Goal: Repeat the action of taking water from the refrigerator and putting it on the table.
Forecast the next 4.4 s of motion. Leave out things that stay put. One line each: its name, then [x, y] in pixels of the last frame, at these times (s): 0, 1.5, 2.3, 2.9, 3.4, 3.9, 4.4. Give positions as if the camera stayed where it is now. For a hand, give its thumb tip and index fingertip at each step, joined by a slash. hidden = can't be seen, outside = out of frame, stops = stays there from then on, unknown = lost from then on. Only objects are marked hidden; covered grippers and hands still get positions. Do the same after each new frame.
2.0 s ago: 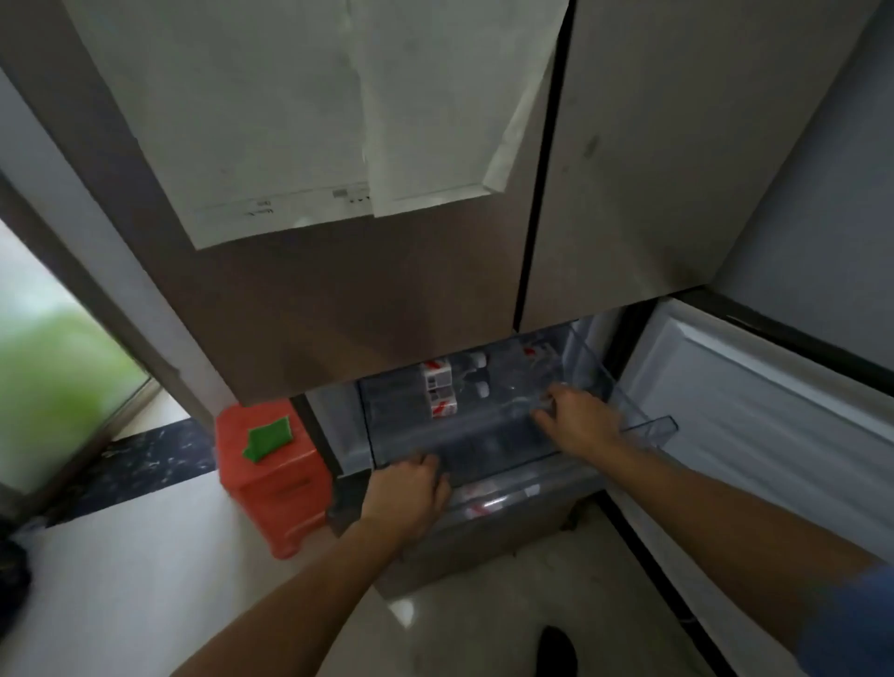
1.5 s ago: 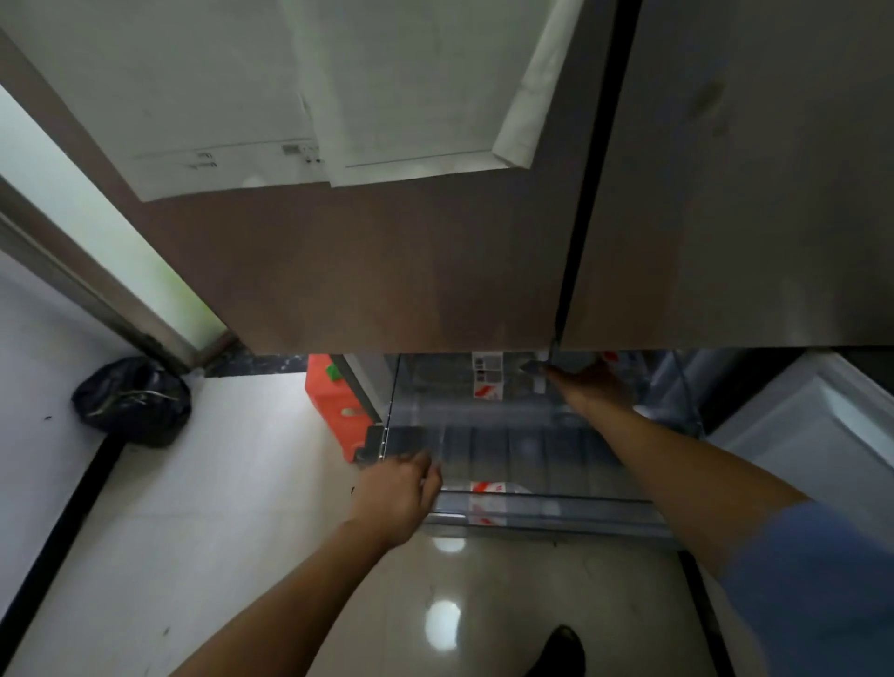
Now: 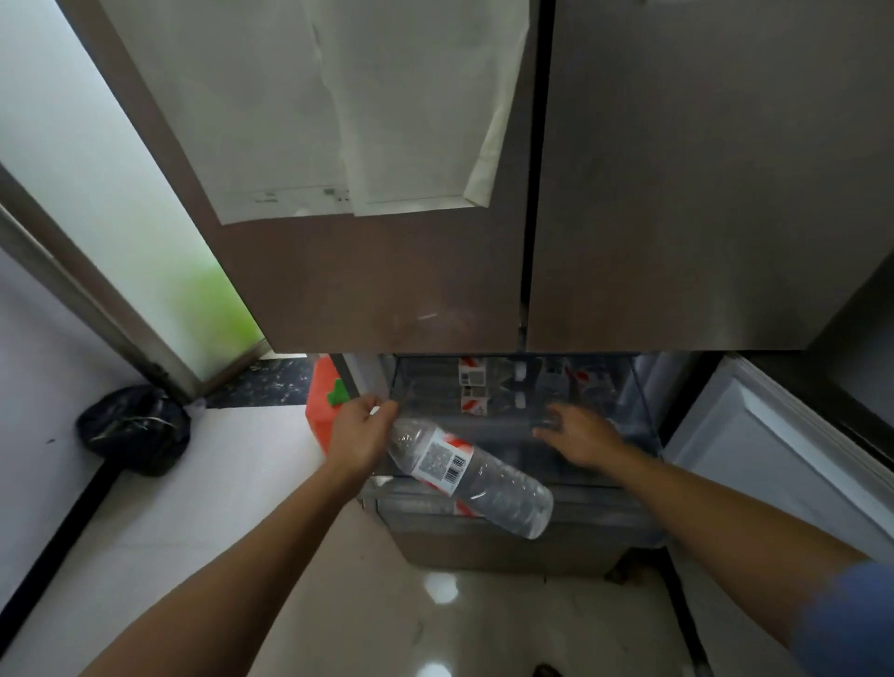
clear water bottle with red label: [471, 477] [383, 571] outside hidden hidden hidden hidden
left hand: [394, 404]/[400, 421] [377, 471]/[361, 466] outside unknown
right hand: [530, 430]/[545, 417] [532, 391]/[550, 372] outside unknown

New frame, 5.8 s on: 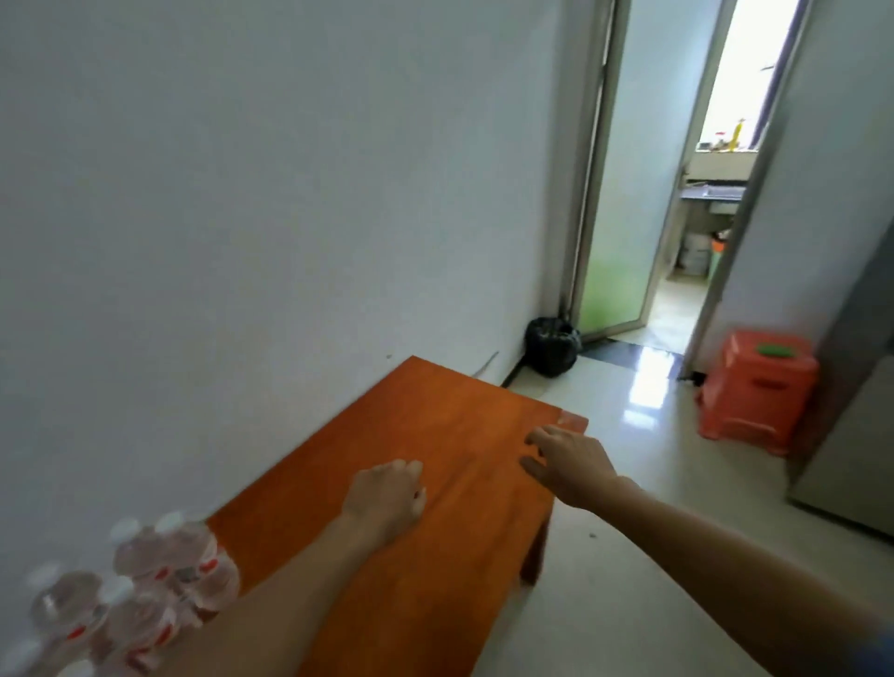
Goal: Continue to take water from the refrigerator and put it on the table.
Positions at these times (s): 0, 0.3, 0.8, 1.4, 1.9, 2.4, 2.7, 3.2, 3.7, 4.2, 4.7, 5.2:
left hand: [426, 481]/[415, 479] [672, 467]/[657, 469] outside outside outside outside outside outside outside outside outside outside
right hand: [516, 453]/[524, 438] [808, 477]/[806, 457] outside outside outside outside outside outside outside outside outside outside

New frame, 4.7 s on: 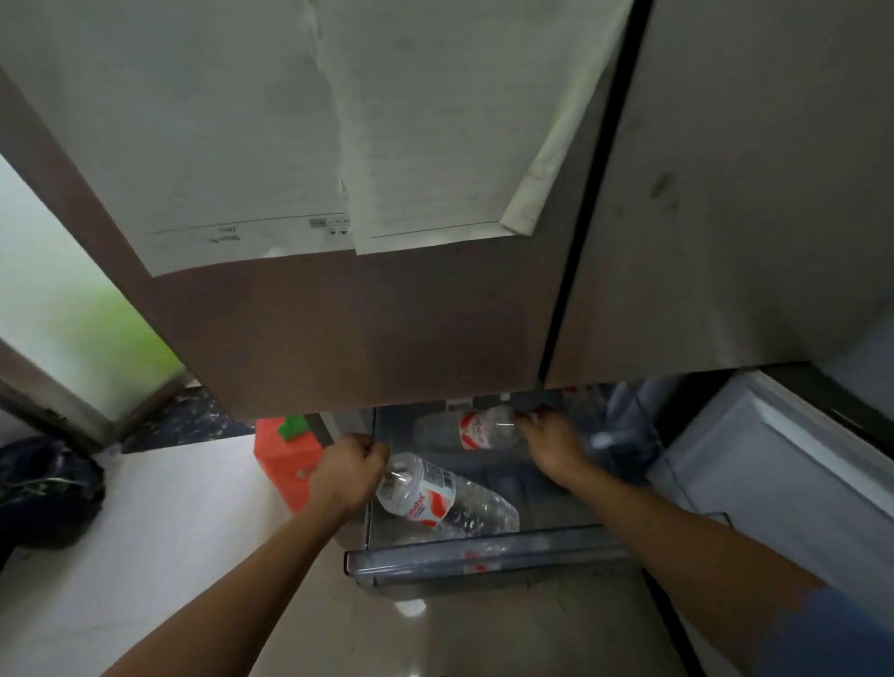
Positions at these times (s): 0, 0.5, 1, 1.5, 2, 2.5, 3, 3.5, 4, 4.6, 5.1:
clear water bottle with red label: [444, 498] [446, 555] hidden hidden hidden hidden hidden hidden hidden hidden hidden
clear water bottle with red label: [472, 429] [619, 487] outside hidden hidden hidden hidden hidden hidden hidden hidden
left hand: [383, 441]/[377, 474] [443, 448]/[415, 453] outside unknown
right hand: [515, 414]/[521, 426] [621, 409]/[650, 401] outside unknown

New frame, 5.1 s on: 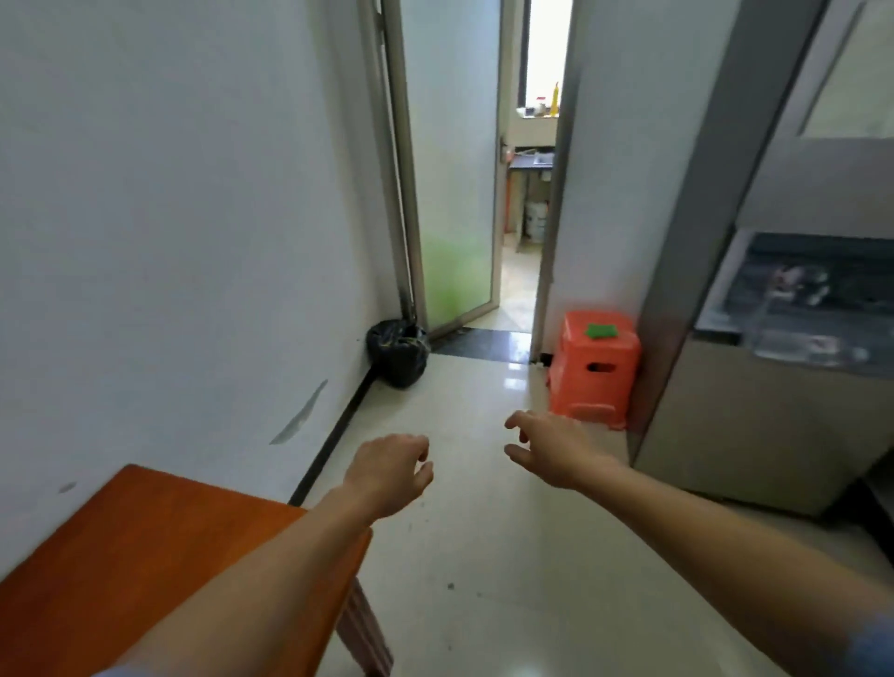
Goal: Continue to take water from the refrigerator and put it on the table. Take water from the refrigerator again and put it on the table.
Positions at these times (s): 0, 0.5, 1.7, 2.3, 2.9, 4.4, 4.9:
clear water bottle with red label: hidden [782, 297] [782, 297] [782, 297] [823, 326] [810, 325] [858, 304]
clear water bottle with red label: hidden [790, 281] [790, 281] [790, 281] [790, 281] outside outside
left hand: [437, 458]/[426, 455] [654, 358]/[645, 359] [832, 299]/[816, 306] [818, 301]/[795, 309] [821, 299]/[798, 315] [873, 348]/[864, 344] [880, 299]/[865, 289]
right hand: [504, 444]/[504, 420] [733, 379]/[742, 369] [887, 300]/[889, 300] [807, 303]/[819, 299] [868, 349]/[872, 353] outside outside

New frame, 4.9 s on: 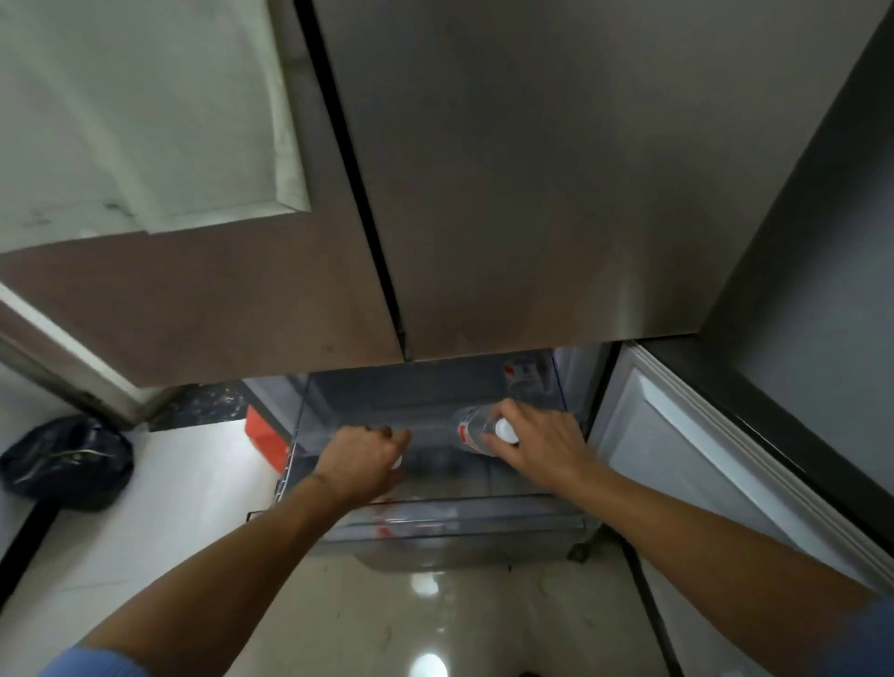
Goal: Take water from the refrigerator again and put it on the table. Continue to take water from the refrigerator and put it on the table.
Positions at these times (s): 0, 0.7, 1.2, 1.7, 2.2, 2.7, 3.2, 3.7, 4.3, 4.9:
clear water bottle with red label: [391, 468] outside hidden hidden hidden hidden hidden hidden hidden hidden
clear water bottle with red label: [482, 430] [245, 517] outside hidden hidden hidden hidden hidden hidden hidden
left hand: [413, 459]/[407, 428] outside unknown
right hand: [480, 430]/[496, 410] [120, 531]/[176, 487] outside unknown

